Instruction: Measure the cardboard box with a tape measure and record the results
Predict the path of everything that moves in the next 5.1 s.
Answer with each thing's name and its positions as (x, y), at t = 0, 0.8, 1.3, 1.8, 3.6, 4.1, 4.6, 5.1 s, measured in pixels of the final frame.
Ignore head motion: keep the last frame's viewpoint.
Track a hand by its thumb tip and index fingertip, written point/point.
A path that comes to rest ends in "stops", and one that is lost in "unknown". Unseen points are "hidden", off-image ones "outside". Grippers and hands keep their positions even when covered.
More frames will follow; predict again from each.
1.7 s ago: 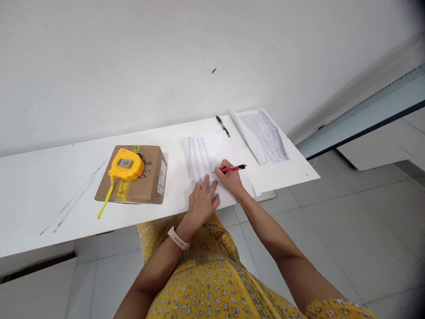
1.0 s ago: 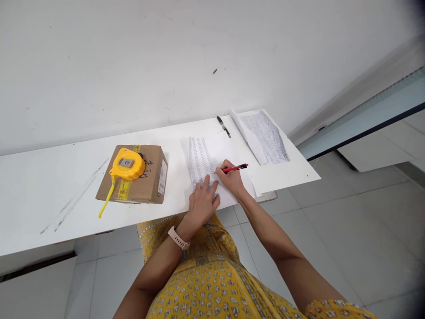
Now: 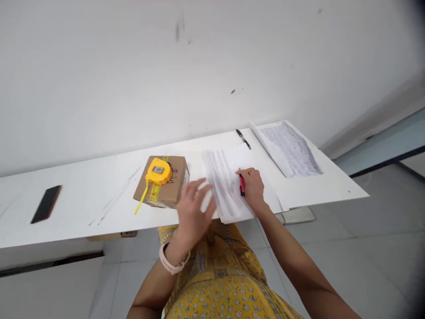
yellow tape measure: (159, 171) (176, 221) (167, 241) (150, 240) (128, 185) (123, 185) (119, 187) (144, 270)
red pen: (242, 184) (227, 186) stops
left hand: (211, 197)/(212, 187) (174, 254)/(165, 201) (160, 273)/(166, 222) (127, 253)/(149, 229) (112, 182)/(132, 182) (101, 172)/(111, 169) (90, 199)/(105, 192) (114, 313)/(153, 249)
right hand: (242, 178)/(236, 174) (201, 194)/(179, 198) (164, 189)/(174, 190) (159, 157)/(169, 161) (167, 197)/(178, 198) (167, 198)/(179, 200) (169, 197)/(183, 206) (162, 224)/(175, 226)

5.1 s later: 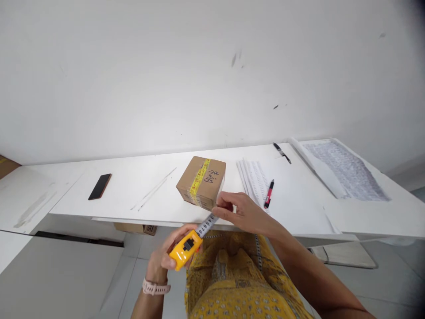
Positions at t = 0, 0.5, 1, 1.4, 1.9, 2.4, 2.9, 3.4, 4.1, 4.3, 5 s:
yellow tape measure: (186, 248) (177, 199) (197, 188) (206, 184) (211, 198) (210, 198) (195, 224) (254, 245) (266, 175) (262, 180) (260, 181)
cardboard box with yellow tape: (202, 183) (204, 179) (206, 169) (204, 168) (204, 167) (204, 167) (202, 171) stops
red pen: (269, 193) (269, 193) (269, 193) (269, 193) (269, 193) (269, 193) (269, 193) (269, 193) (269, 193) (287, 193) (311, 190)
left hand: (172, 267)/(198, 229) (173, 198)/(177, 188) (196, 191)/(198, 175) (207, 185)/(208, 176) (213, 204)/(209, 186) (215, 205)/(210, 188) (188, 238)/(194, 206) (248, 271)/(250, 225) (274, 182)/(262, 165) (264, 190)/(259, 170) (279, 224)/(274, 202)
right hand: (214, 206)/(222, 211) (209, 189)/(207, 179) (214, 148)/(210, 157) (207, 145)/(210, 154) (204, 144)/(209, 151) (205, 144)/(210, 151) (209, 175)/(207, 174) (283, 200)/(269, 204) (274, 183)/(272, 178) (293, 182)/(284, 178) (284, 182)/(283, 190)

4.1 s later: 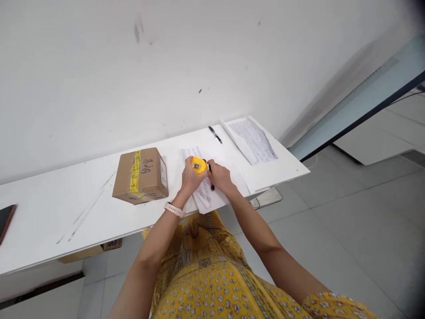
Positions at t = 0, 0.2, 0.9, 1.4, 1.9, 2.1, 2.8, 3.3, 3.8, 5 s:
red pen: (212, 180) (218, 177) (229, 171) (222, 166) stops
left hand: (206, 170)/(195, 156) (202, 178)/(195, 162) (216, 206)/(210, 188) (219, 197)/(213, 192) (213, 197)/(213, 184) stops
right hand: (209, 170)/(208, 165) (220, 166)/(215, 164) (212, 169)/(213, 175) (210, 170)/(216, 175) stops

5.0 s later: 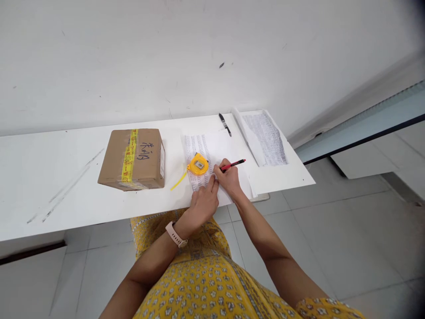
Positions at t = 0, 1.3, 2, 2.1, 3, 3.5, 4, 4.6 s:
yellow tape measure: (199, 165) (200, 169) (130, 244) (117, 246) (120, 237) (7, 242) (39, 176) (67, 174)
red pen: (231, 165) (197, 190) stops
left hand: (213, 196)/(217, 179) (207, 176)/(197, 157) (134, 263)/(125, 211) (107, 274)/(120, 216) (95, 245)/(124, 225) outside/(40, 200) (40, 157)/(61, 165) (55, 166)/(87, 162)
right hand: (216, 166)/(222, 172) (226, 163)/(221, 155) (131, 167)/(147, 176) (119, 135)/(140, 148) (123, 139)/(127, 143) (144, 139)/(158, 144) (140, 184)/(152, 185) (139, 185)/(155, 187)

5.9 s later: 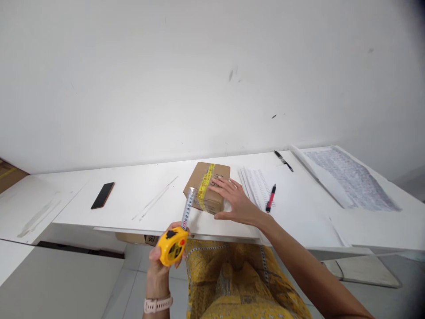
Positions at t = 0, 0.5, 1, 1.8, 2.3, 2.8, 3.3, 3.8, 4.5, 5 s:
yellow tape measure: (172, 245) (181, 208) (202, 194) (206, 207) (188, 230) (257, 252) (269, 173) (257, 183) stops
cardboard box with yellow tape: (207, 187) (210, 176) (209, 172) (209, 172) (209, 177) stops
red pen: (271, 198) (271, 198) (271, 198) (271, 198) (271, 198) (271, 198) (272, 197) (319, 187) (308, 194) (305, 195)
left hand: (161, 252)/(182, 227) (172, 209)/(184, 195) (198, 191)/(205, 184) (205, 210)/(208, 196) (174, 242)/(191, 212) (262, 270)/(258, 228) (273, 179)/(269, 161) (276, 216)/(276, 198) (282, 226)/(288, 214) (281, 225)/(286, 213)
right hand: (213, 215)/(208, 188) (217, 168)/(214, 161) (221, 158)/(210, 149) (221, 157)/(210, 153) (212, 196)/(204, 188) (301, 218)/(288, 223) (270, 184)/(274, 179) (309, 189)/(312, 186) (282, 193)/(286, 198) (283, 196)/(289, 202)

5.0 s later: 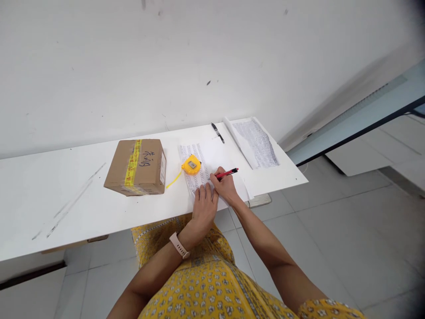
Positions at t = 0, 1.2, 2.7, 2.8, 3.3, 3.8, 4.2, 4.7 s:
yellow tape measure: (192, 165) (192, 165) (192, 165) (192, 165) (192, 165) (199, 174) (168, 224) (108, 230)
red pen: (226, 174) (225, 174) (225, 173) (226, 173) (226, 176) (221, 179) (223, 186) hidden
left hand: (211, 200)/(215, 188) (212, 199)/(214, 189) (211, 200)/(215, 189) (211, 200)/(215, 190) (209, 192)/(207, 181) (207, 183)/(191, 158) (176, 239)/(158, 198) (85, 238)/(116, 216)
right hand: (212, 175)/(216, 180) (211, 175)/(217, 180) (213, 175)/(219, 179) (213, 175)/(219, 180) (223, 172)/(218, 167) (226, 166)/(219, 162) (169, 201)/(174, 204) (129, 136)/(139, 143)

